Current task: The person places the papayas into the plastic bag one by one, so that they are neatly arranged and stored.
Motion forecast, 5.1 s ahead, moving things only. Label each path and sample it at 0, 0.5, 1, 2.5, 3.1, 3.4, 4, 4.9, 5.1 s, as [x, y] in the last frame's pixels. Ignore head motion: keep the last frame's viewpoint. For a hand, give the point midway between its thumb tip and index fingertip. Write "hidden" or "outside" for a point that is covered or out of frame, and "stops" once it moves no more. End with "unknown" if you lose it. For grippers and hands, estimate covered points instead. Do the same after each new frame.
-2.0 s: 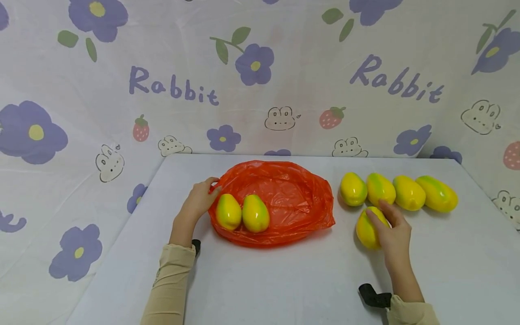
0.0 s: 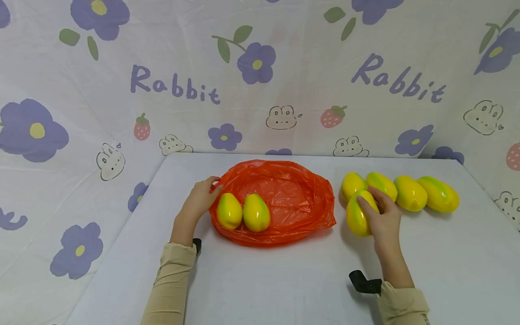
yellow-green papaya: [362, 213] [352, 203] [328, 196] [289, 203] [282, 208] [281, 211] stops
right hand: [361, 187] [350, 179] [327, 173] [288, 181] [281, 186] [281, 188] [281, 191] [284, 187] [286, 185]

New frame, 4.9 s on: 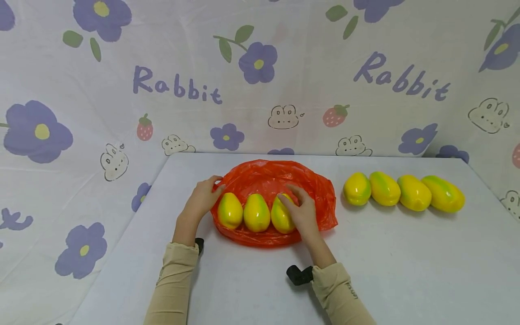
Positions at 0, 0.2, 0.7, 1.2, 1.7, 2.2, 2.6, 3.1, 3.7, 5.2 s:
yellow-green papaya: [357, 190] [357, 190] [357, 190] [357, 190] [357, 190] [357, 190] [357, 190] [353, 189] [349, 188] [345, 184]
right hand: [286, 187] [288, 185] [297, 180] [317, 172] [344, 164] [355, 167] [354, 169] [351, 173] [348, 179] [344, 176]

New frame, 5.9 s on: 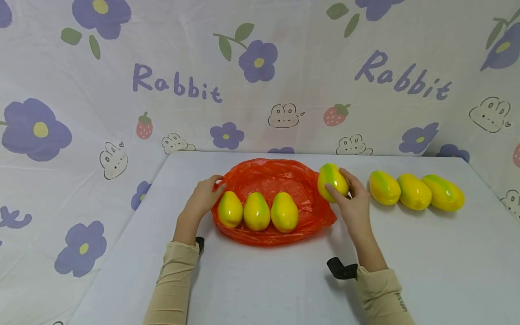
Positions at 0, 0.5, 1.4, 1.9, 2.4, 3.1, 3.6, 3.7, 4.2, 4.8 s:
yellow-green papaya: [332, 183] [318, 191] [312, 204] stops
right hand: [332, 175] [318, 182] [310, 194] [309, 198] [308, 201] [310, 198] [320, 191] [324, 189] [348, 180] [385, 171]

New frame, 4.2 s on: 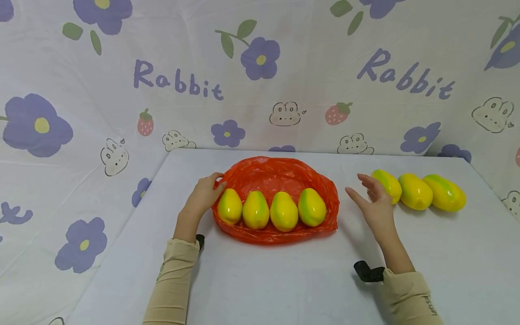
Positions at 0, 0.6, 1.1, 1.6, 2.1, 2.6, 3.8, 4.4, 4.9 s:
yellow-green papaya: [445, 193] [445, 193] [445, 193] [445, 193] [445, 193] [444, 192] [446, 182] [407, 165] [356, 160]
right hand: [350, 179] [387, 170] [416, 167] [441, 176] [441, 183] [438, 182] [439, 176] [403, 160] [357, 156]

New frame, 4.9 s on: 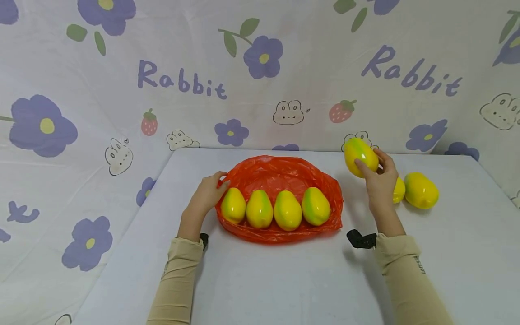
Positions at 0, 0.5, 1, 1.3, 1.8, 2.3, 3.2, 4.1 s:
yellow-green papaya: [361, 158] [315, 162] [286, 169] [275, 171] [267, 174] [260, 175] [253, 176] [252, 179]
right hand: [361, 154] [318, 158] [290, 164] [281, 166] [272, 168] [266, 168] [262, 166] [263, 164]

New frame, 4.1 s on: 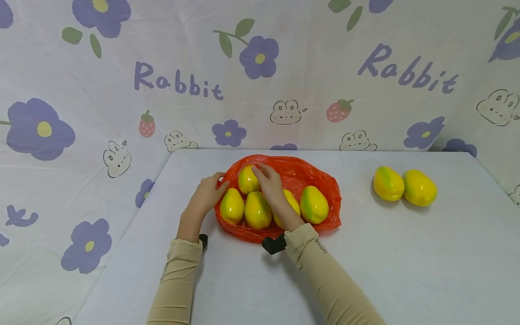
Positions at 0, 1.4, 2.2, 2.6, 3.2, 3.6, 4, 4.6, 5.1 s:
yellow-green papaya: [388, 183] [388, 183] [388, 183] [388, 183] [388, 183] [388, 183] [383, 184] [363, 181] [352, 177]
right hand: [261, 164] [292, 158] [321, 157] [340, 159] [373, 157] [385, 160] [383, 165] [366, 172] [356, 168]

